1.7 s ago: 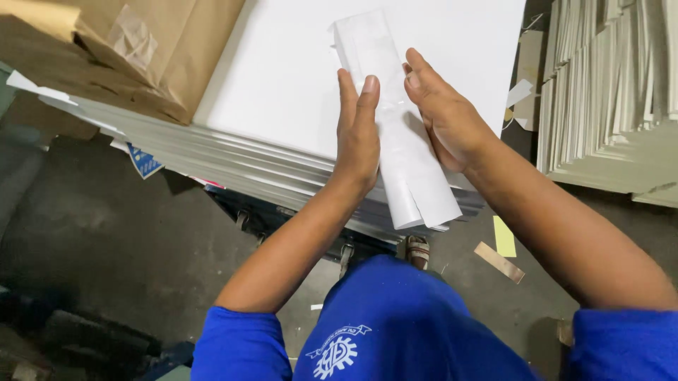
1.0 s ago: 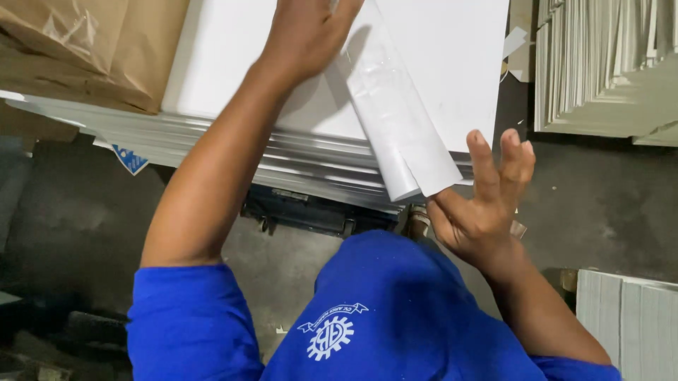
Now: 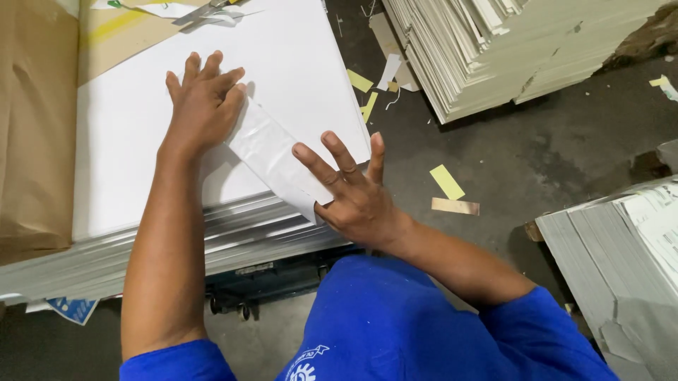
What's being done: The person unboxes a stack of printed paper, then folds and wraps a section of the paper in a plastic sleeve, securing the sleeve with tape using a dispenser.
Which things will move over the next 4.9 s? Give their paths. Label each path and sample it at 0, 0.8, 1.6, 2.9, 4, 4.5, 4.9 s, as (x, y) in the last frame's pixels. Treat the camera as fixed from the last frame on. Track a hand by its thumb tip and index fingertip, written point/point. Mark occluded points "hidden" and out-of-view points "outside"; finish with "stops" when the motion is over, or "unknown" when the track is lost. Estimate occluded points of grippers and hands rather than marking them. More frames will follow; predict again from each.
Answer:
white wrapped paper bundle: (270, 150) (262, 144) (256, 134) (312, 95) (310, 95) (292, 127) (301, 143)
left hand: (242, 89)/(244, 72) (265, 98)/(268, 73) (299, 126)/(311, 130) (336, 116)/(336, 119) (335, 122)/(328, 117) (299, 134)/(305, 106) (290, 155)/(296, 127)
right hand: (304, 201)/(301, 193) (325, 193)/(344, 209) (327, 181)/(343, 196) (328, 171)/(302, 146) (329, 173)/(305, 159) (321, 183)/(321, 185) (340, 164)/(343, 165)

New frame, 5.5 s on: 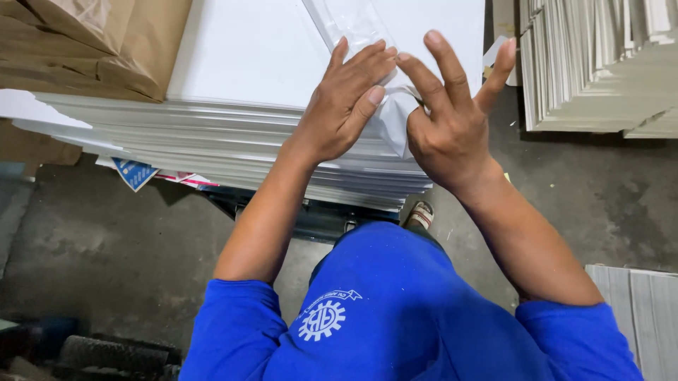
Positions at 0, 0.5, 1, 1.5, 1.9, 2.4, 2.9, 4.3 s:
white wrapped paper bundle: (366, 48) (361, 41) (388, 25) (417, 16) (412, 12) (377, 24) (367, 39) (375, 36)
left hand: (380, 91)/(396, 62) (382, 86)/(397, 59) (388, 80)/(411, 60) (413, 79)/(423, 62) (408, 75)/(419, 54) (407, 69)/(429, 46) (409, 48)/(424, 47) outside/(395, 6)
right hand: (420, 104)/(425, 123) (412, 105)/(424, 110) (418, 105)/(429, 114) (433, 99)/(437, 112) (416, 103)/(418, 97) (431, 98)/(434, 89) (431, 97)/(444, 118) (421, 93)/(435, 108)

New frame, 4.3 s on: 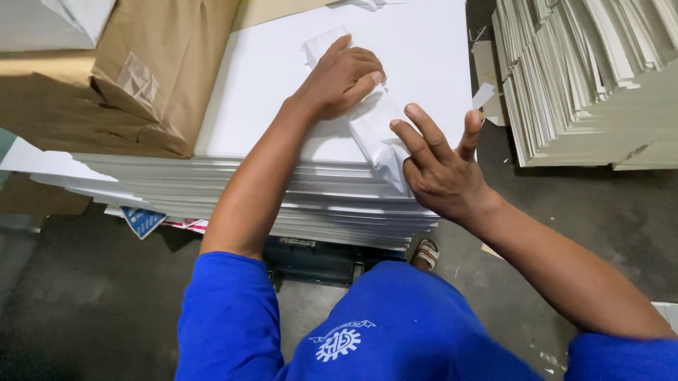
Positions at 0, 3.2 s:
white wrapped paper bundle: (362, 106) (416, 133)
left hand: (375, 72)/(378, 81) (435, 209)/(417, 171)
right hand: (404, 153)/(417, 165) (450, 61)/(453, 55)

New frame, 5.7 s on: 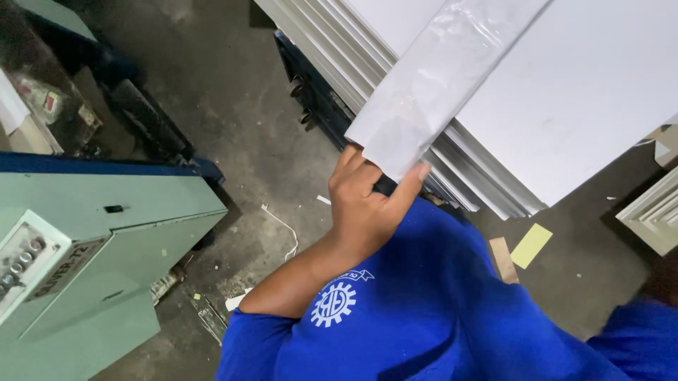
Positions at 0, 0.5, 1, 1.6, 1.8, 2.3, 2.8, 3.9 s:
white wrapped paper bundle: (445, 69) (429, 73) (435, 67) (435, 75) (430, 81) (439, 76) (446, 66) (462, 82)
yellow-handled utility knife: hidden (535, 220) (433, 195) (422, 185) (426, 195) (424, 205) (417, 196) (400, 170)
left hand: (424, 170)/(407, 151) (388, 154)/(388, 135) (376, 146)/(381, 133) (382, 162)/(382, 163) (378, 161)/(380, 158) (359, 159)/(366, 150) (365, 156)/(313, 107) (350, 147)/(346, 132)

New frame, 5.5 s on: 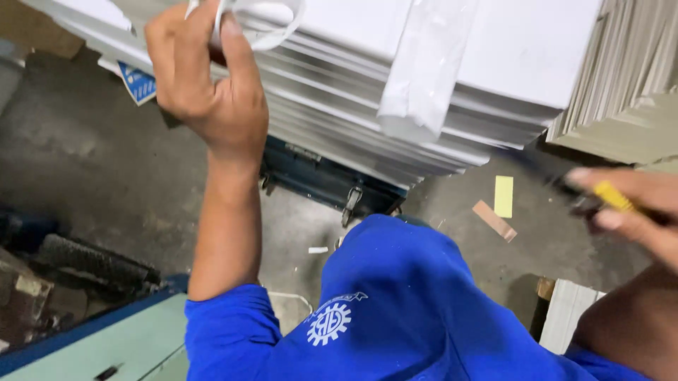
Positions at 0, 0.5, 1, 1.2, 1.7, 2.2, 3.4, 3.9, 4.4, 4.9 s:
white wrapped paper bundle: (429, 53) (429, 53) (429, 53) (419, 32) (418, 20) (422, 7) (418, 39) (421, 26) (420, 28) (422, 11)
yellow-handled utility knife: (588, 190) outside hidden hidden hidden hidden hidden hidden hidden hidden
white wrapper offcut strip: (260, 23) outside stops
left hand: (225, 18)/outside outside (375, 102)/(383, 3) (375, 123)/(380, 44) (357, 105)/(374, 72) unknown
right hand: (601, 211)/(579, 172) outside outside (420, 135)/(447, 35) (401, 121)/(395, 55) (397, 130)/(391, 52) (387, 101)/(403, 43) (393, 97)/(406, 52) (405, 88)/(420, 52) (428, 91)/(437, 92)

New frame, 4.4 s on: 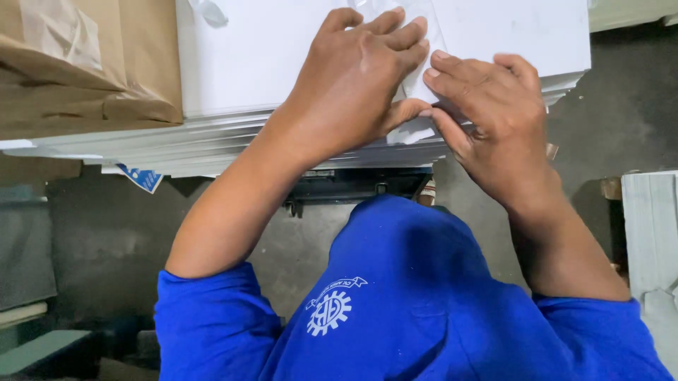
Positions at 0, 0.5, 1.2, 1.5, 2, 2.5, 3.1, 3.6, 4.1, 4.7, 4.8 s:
white wrapped paper bundle: (408, 37) (402, 18) (414, 21) (406, 18) (406, 30) (412, 6) (388, 19) (398, 27) (405, 21) (402, 26) (399, 24)
left hand: (423, 115)/(425, 45) (432, 103)/(422, 40) (451, 93)/(416, 44) (439, 80)/(414, 52) (420, 81)/(412, 49) (440, 75)/(432, 9) (395, 94)/(368, 81) (394, 101)/(400, 121) (394, 117)/(392, 103) (391, 100)/(390, 59) (390, 102)/(387, 59)
right hand: (429, 112)/(435, 76) (448, 98)/(460, 96) (433, 132)/(440, 99) (463, 114)/(450, 111) (434, 106)/(426, 116) (485, 67)/(504, 26) (434, 81)/(427, 50) (443, 86)/(439, 52) (449, 77)/(447, 45) (438, 82)/(440, 45) (437, 83)/(440, 47)

